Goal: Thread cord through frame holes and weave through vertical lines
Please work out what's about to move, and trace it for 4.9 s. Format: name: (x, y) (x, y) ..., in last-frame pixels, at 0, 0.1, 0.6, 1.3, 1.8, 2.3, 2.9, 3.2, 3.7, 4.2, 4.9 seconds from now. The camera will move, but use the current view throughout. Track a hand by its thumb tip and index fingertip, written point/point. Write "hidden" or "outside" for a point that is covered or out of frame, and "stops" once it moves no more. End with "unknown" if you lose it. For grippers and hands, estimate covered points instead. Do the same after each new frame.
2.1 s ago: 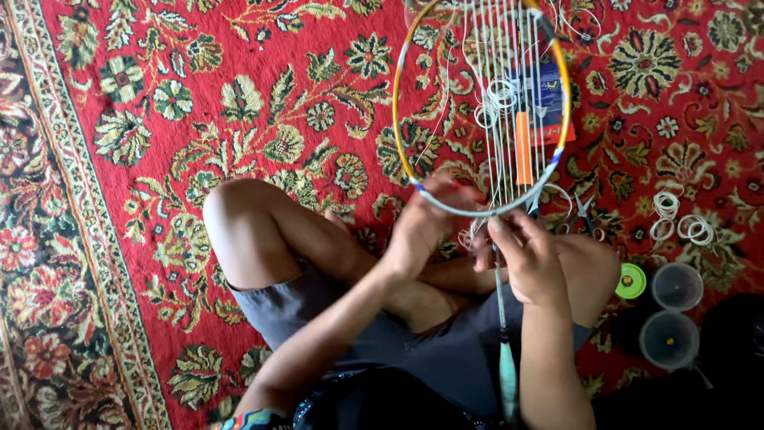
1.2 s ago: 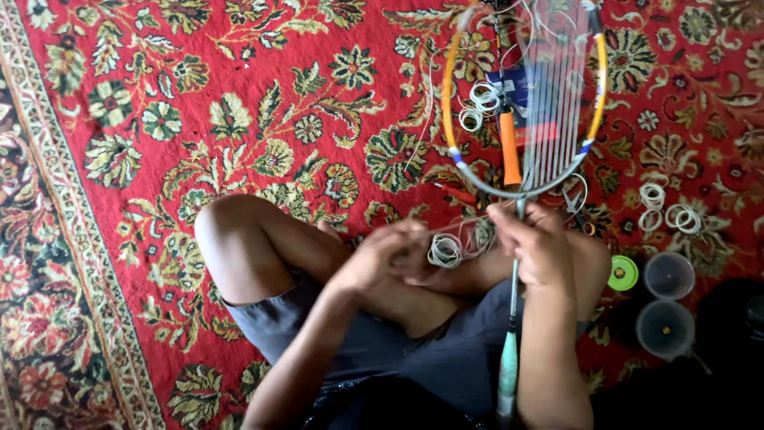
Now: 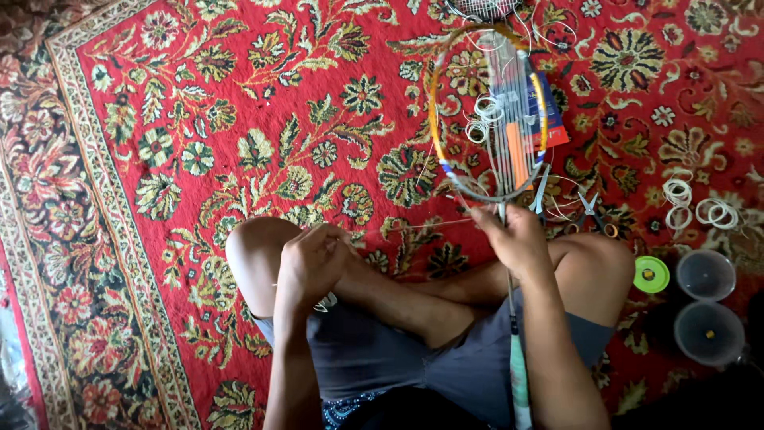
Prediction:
yellow and white badminton racket: (493, 137) (478, 142) (435, 151) (466, 145) (442, 149) (473, 142) (455, 146) (495, 142) (443, 148) (489, 144) (490, 142)
white racket string: (388, 228) (375, 271) (415, 225) (374, 245) (431, 241) (411, 230) (450, 252) (462, 235) (435, 241) (420, 235) (450, 244)
left hand: (343, 242)/(347, 239) (358, 242)/(360, 237) (435, 248)/(438, 238) (374, 249)/(370, 244) (420, 246)/(421, 243) (365, 237)/(360, 242) (415, 249)/(413, 239) (329, 229)/(332, 226) (435, 254)/(443, 241) (344, 225)/(346, 222) (380, 250)/(385, 250)
right hand: (474, 210)/(475, 216) (460, 219)/(467, 227) (440, 241)/(438, 242) (454, 228)/(463, 218) (448, 243)/(448, 247) (471, 228)/(483, 219) (454, 238)/(454, 248) (480, 231)/(481, 217) (447, 248)/(450, 253) (478, 228)/(477, 223) (479, 233)/(477, 240)

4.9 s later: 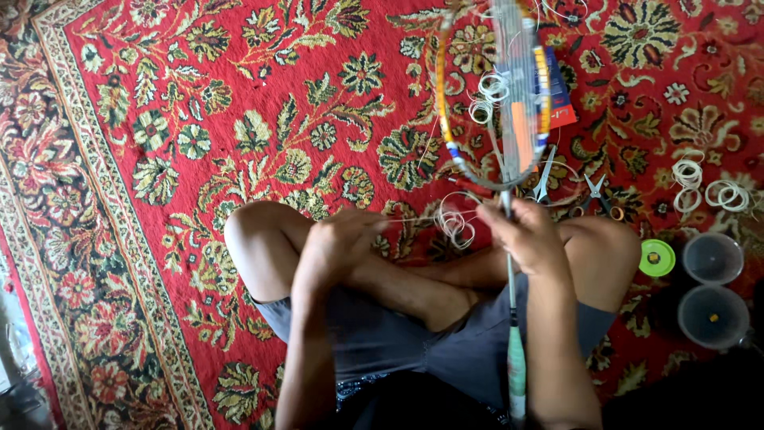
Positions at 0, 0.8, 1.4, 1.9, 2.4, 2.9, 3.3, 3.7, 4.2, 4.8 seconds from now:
yellow and white badminton racket: (497, 116) (462, 121) (476, 122) (468, 123) (428, 131) stops
white racket string: (454, 222) (395, 204) (455, 222) (441, 223) (434, 229) (437, 219) (434, 216) (438, 219) stops
left hand: (382, 229)/(387, 228) (411, 236)/(415, 229) (378, 219)/(382, 229) (334, 214)/(346, 229) (415, 220)/(422, 239) (440, 236)/(446, 245) (446, 229)/(432, 228) (450, 239)/(436, 246) (444, 237)/(426, 246) (451, 243)/(438, 244)
right hand: (483, 211)/(481, 219) (459, 209)/(463, 216) (466, 212)/(474, 222) (462, 213)/(473, 224) (458, 229)/(462, 227) (472, 229)/(459, 239) (455, 236)/(456, 248) (460, 242)/(466, 266) (461, 240)/(462, 255) (458, 232)/(453, 229)

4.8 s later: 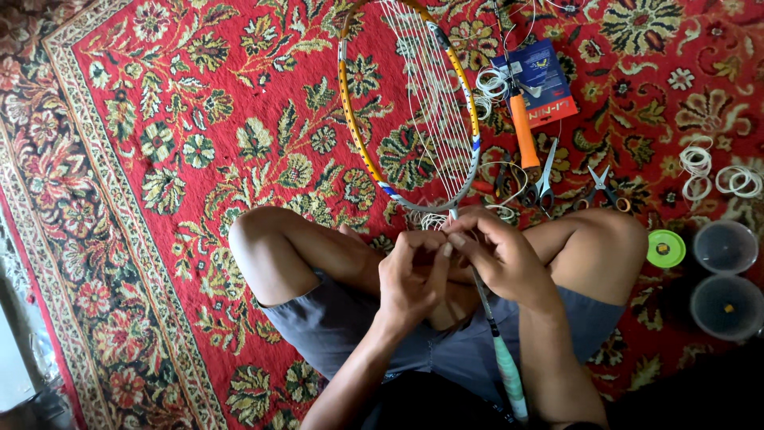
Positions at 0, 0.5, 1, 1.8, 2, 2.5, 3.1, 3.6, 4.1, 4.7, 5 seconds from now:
yellow and white badminton racket: (420, 129) (451, 119) (425, 125) (433, 125) (426, 128) (420, 134) (419, 146) (435, 211) (430, 216) (426, 217) (412, 217)
white racket string: (434, 223) (437, 221) (432, 223) (444, 236) (439, 238) (442, 239) (441, 245) (411, 300) (408, 312) (411, 316) (411, 319)
left hand: (447, 245)/(433, 247) (411, 241)/(422, 234) (431, 249)/(441, 239) (440, 230)/(440, 224) (453, 226)/(452, 221) (446, 226)/(447, 222) (442, 219)/(443, 219) (364, 193)/(370, 200) (362, 151)/(365, 148) (348, 145)/(348, 118) (340, 128)/(347, 135)
right hand: (453, 234)/(449, 231) (488, 232)/(490, 254) (461, 231)/(457, 233) (470, 230)/(480, 196) (460, 229)/(480, 194) (456, 240)/(470, 200) (455, 257)/(474, 232) (473, 288)/(466, 298) (472, 294)/(462, 293) (463, 292)/(468, 311) (488, 302)/(503, 274)

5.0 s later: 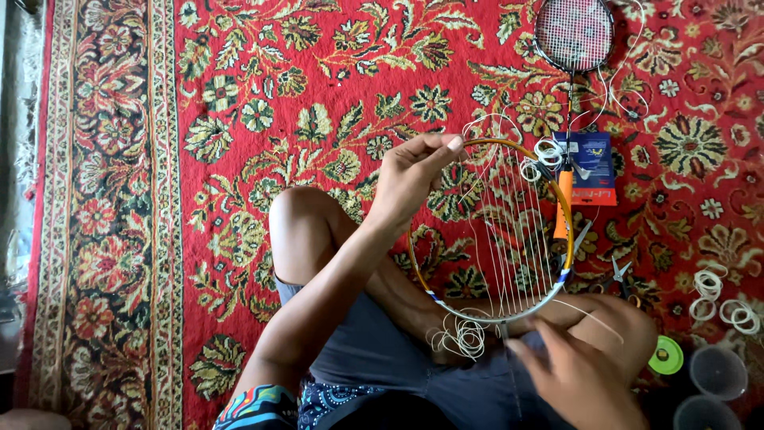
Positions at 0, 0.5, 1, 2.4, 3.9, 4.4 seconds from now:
yellow and white badminton racket: (493, 242) (495, 240) (476, 237) (465, 219) (457, 210) (458, 212)
white racket string: (463, 337) (463, 335) (463, 288) (454, 254) (437, 249) (437, 251)
left hand: (458, 142)/(458, 151) (462, 137)/(465, 137) (441, 143)/(432, 140) (430, 141)/(444, 142) (416, 134)/(424, 139) (417, 134)/(425, 137)
right hand: (514, 346)/(530, 325) (483, 131)/(479, 137) (453, 119)/(444, 120) (505, 259)/(522, 274) (423, 121)/(423, 122) (423, 123)/(423, 125)

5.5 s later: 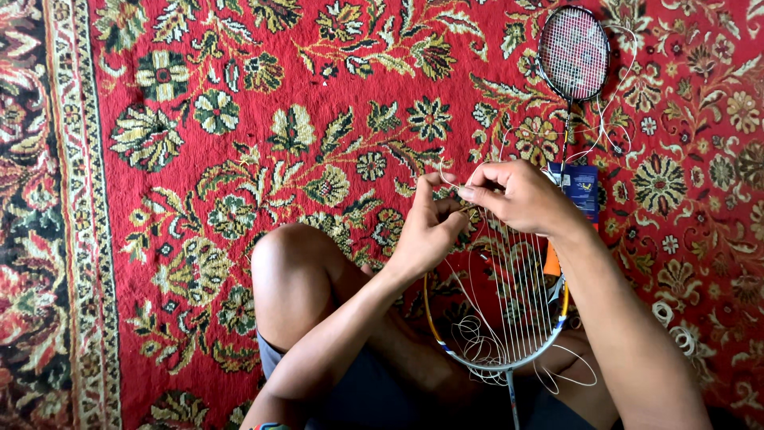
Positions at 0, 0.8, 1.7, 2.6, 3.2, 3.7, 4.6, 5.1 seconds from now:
yellow and white badminton racket: (498, 293) (496, 299) (496, 295) (496, 299) (492, 297) (491, 299) (478, 302) (474, 295)
left hand: (459, 220)/(455, 182) (452, 207)/(450, 192) (388, 187)/(407, 187) (499, 227)/(510, 224) (488, 217)/(493, 214) (492, 219)/(498, 215) (471, 202)/(476, 212) (421, 196)/(412, 222)
right hand: (465, 193)/(468, 207) (484, 215)/(472, 198) (471, 298)/(479, 305) (506, 235)/(502, 239) (503, 219)/(497, 220) (505, 210)/(501, 206) (537, 315)/(545, 332) (486, 374)/(483, 400)

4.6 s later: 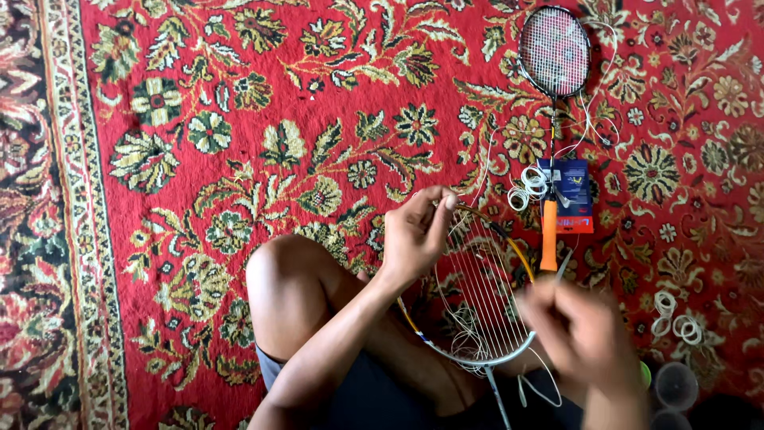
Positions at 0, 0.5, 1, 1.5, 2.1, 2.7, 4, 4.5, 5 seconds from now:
yellow and white badminton racket: (469, 299) (472, 294) (482, 286) (477, 287) (511, 287) (518, 310) (527, 320) (578, 307) (518, 317)
white racket string: (466, 334) (457, 341) (466, 329) (466, 320) (506, 331) (576, 376) outside (625, 399) (586, 410)
left hand: (451, 201)/(457, 210) (405, 198)/(399, 224) (434, 202)/(434, 215) (394, 178)/(413, 176) (456, 206)/(448, 203) (395, 254)/(387, 216) (483, 340)/(470, 304) (435, 302)/(427, 298) (490, 319)/(466, 311)
right hand: (524, 307)/(532, 323) (486, 371)/(485, 398) (503, 356)/(511, 361) (500, 354)/(497, 356) (532, 355)/(524, 347) (573, 369)/(583, 392) (592, 406)/(601, 402) (621, 402)/(632, 406) (583, 403)/(596, 410)

